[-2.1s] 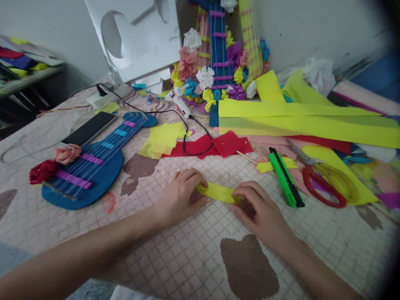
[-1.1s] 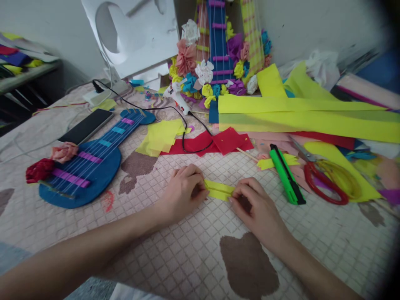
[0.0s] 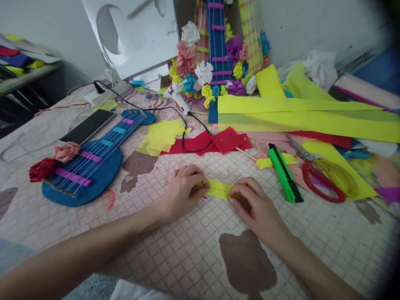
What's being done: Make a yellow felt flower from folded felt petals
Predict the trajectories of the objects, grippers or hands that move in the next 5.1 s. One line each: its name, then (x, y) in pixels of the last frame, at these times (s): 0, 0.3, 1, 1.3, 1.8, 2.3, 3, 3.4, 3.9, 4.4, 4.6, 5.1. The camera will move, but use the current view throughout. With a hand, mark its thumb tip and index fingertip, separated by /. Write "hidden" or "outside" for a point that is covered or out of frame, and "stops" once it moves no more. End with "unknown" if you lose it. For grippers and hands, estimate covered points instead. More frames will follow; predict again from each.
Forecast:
narrow folded yellow felt petal: (219, 189) (218, 189) (219, 186) (219, 185) (219, 185) (217, 186) (226, 192) (225, 190) (226, 191) (228, 189) (228, 186) (236, 180)
left hand: (204, 190)/(208, 190) (205, 192)/(207, 189) (204, 180)/(205, 185) (203, 178)/(204, 180) (202, 179)/(203, 180) (200, 180)/(201, 182) (220, 188)/(221, 191) (218, 187)/(216, 190) (217, 189)/(217, 191) (215, 185)/(212, 180) (211, 188)/(208, 181) (219, 177)/(215, 180)
right hand: (236, 199)/(231, 198) (235, 200)/(229, 197) (237, 188)/(236, 191) (236, 186)/(237, 190) (237, 187)/(236, 188) (236, 189)/(233, 188) (228, 197)/(227, 193) (241, 188)/(235, 194) (236, 192)/(235, 200) (242, 190)/(242, 198) (244, 188)/(244, 195) (268, 182)/(263, 185)

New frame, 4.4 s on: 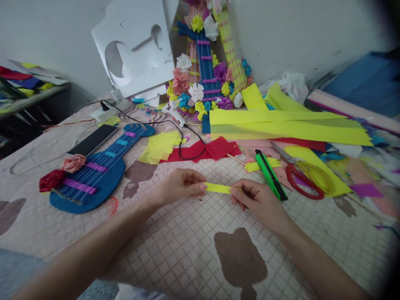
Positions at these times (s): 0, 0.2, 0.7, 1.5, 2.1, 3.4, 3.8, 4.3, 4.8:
narrow folded yellow felt petal: (218, 188) (219, 186) (227, 182) (272, 162) (266, 166) (255, 167) stops
green utility knife: (269, 175) (269, 175) (269, 175) (280, 166) (269, 168) (269, 176) stops
yellow felt rectangle: (159, 146) (159, 146) (159, 146) (159, 146) (159, 146) (213, 176) (218, 175) (208, 162) (219, 189)
left hand: (208, 187)/(205, 183) (205, 190)/(203, 185) (211, 180)/(208, 183) (249, 164)/(249, 163) (248, 164)/(247, 161) (216, 203)/(218, 203) (199, 183)/(202, 186) (183, 166)/(183, 165) (218, 203)/(217, 195)
right hand: (231, 190)/(232, 197) (233, 188)/(234, 195) (253, 182)/(250, 185) (279, 174)/(286, 167) (266, 175)/(274, 170) (226, 200)/(219, 197) (233, 193)/(231, 187) (235, 171)/(232, 161) (232, 182)/(233, 188)

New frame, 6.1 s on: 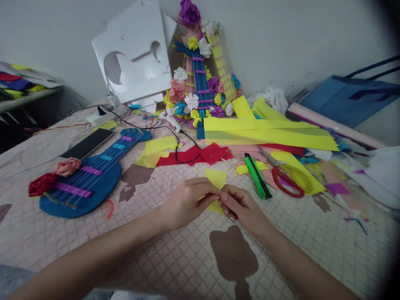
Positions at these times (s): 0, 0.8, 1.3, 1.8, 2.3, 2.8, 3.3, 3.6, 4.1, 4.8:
left hand: (216, 196)/(221, 198) (217, 196)/(221, 199) (216, 197)/(222, 197) (209, 187)/(212, 191) (201, 197)/(208, 197) (203, 192)/(215, 189) (222, 197)/(222, 200) (219, 197)/(222, 199) (221, 203)/(224, 206) (224, 208)/(223, 212)
right hand: (221, 193)/(224, 206) (220, 198)/(223, 211) (220, 195)/(223, 209) (223, 193)/(223, 200) (231, 207)/(221, 208) (231, 194)/(228, 188) (222, 195)/(218, 189) (222, 196)/(217, 190) (221, 200)/(215, 194) (221, 207)/(215, 196)

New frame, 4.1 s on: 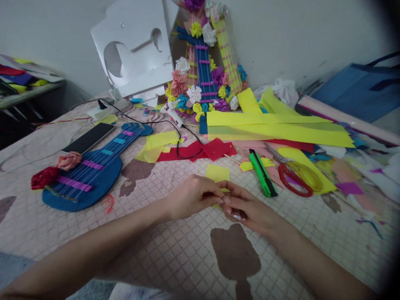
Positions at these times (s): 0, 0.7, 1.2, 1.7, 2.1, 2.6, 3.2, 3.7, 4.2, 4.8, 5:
yellow felt rectangle: (217, 178) (217, 178) (216, 187) (217, 187) (217, 181) (213, 189) (213, 191) (213, 191) (213, 187) stops
left hand: (223, 201)/(226, 205) (226, 206)/(225, 211) (208, 175)/(203, 182) (204, 193)/(208, 195) (205, 187)/(207, 188) (200, 198)/(203, 203) (206, 205)/(208, 204) (207, 202)/(206, 204) (205, 200)/(206, 200) stops
right hand: (222, 198)/(217, 192) (223, 205)/(217, 194) (240, 183)/(245, 196) (239, 206)/(224, 196) (233, 199)/(224, 192) (228, 205)/(222, 209) (228, 210)/(221, 206) (226, 208)/(222, 208) (228, 206)/(225, 209) (222, 203)/(221, 204) (221, 201)/(220, 204)

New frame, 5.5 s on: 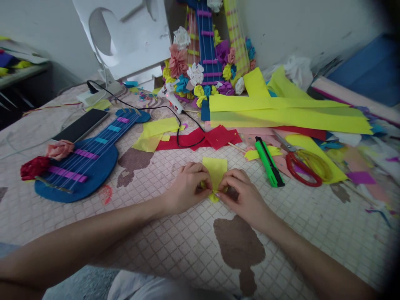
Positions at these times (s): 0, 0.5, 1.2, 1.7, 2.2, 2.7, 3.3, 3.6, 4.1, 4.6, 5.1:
left hand: (209, 191)/(209, 190) (209, 190)/(209, 191) (208, 189)/(210, 190) (209, 190)/(210, 191) (212, 197)/(210, 190) (211, 197)/(210, 191) (207, 183)/(209, 182) (218, 196)/(218, 196) (217, 196)/(216, 193) (210, 187)/(211, 187) (205, 177)/(205, 177)
right hand: (221, 192)/(222, 193) (223, 191)/(223, 192) (222, 191)/(223, 192) (222, 191)/(220, 192) (220, 194)/(220, 192) (219, 197)/(218, 192) (214, 195)/(218, 191) (214, 199)/(219, 191) (231, 186)/(228, 185) (216, 195)/(219, 195) (215, 197)/(220, 195)

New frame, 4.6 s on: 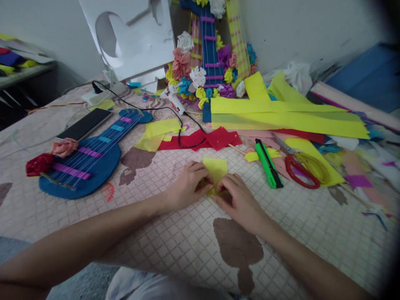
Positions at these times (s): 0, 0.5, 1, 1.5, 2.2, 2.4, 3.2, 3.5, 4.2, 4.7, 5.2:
yellow felt rectangle: (216, 173) (214, 177) (216, 178) (214, 166) (211, 186) (213, 183) (213, 191) (210, 192) (218, 181) stops
left hand: (211, 187)/(211, 187) (206, 177)/(206, 177) (210, 182)/(211, 179) (210, 183)/(207, 160) (204, 167)/(200, 170) (203, 168)/(203, 167) (202, 173)/(203, 164) (200, 169)/(201, 161) (209, 190)/(210, 194) (207, 188)/(207, 189) (209, 185)/(207, 185)
right hand: (216, 195)/(219, 195) (215, 197)/(220, 195) (225, 168)/(222, 162) (225, 160)/(226, 157) (226, 182)/(222, 172) (226, 180)/(224, 179) (234, 189)/(223, 190) (230, 195)/(221, 192) (231, 201)/(222, 198) (230, 195)/(225, 195) (226, 191)/(226, 193)

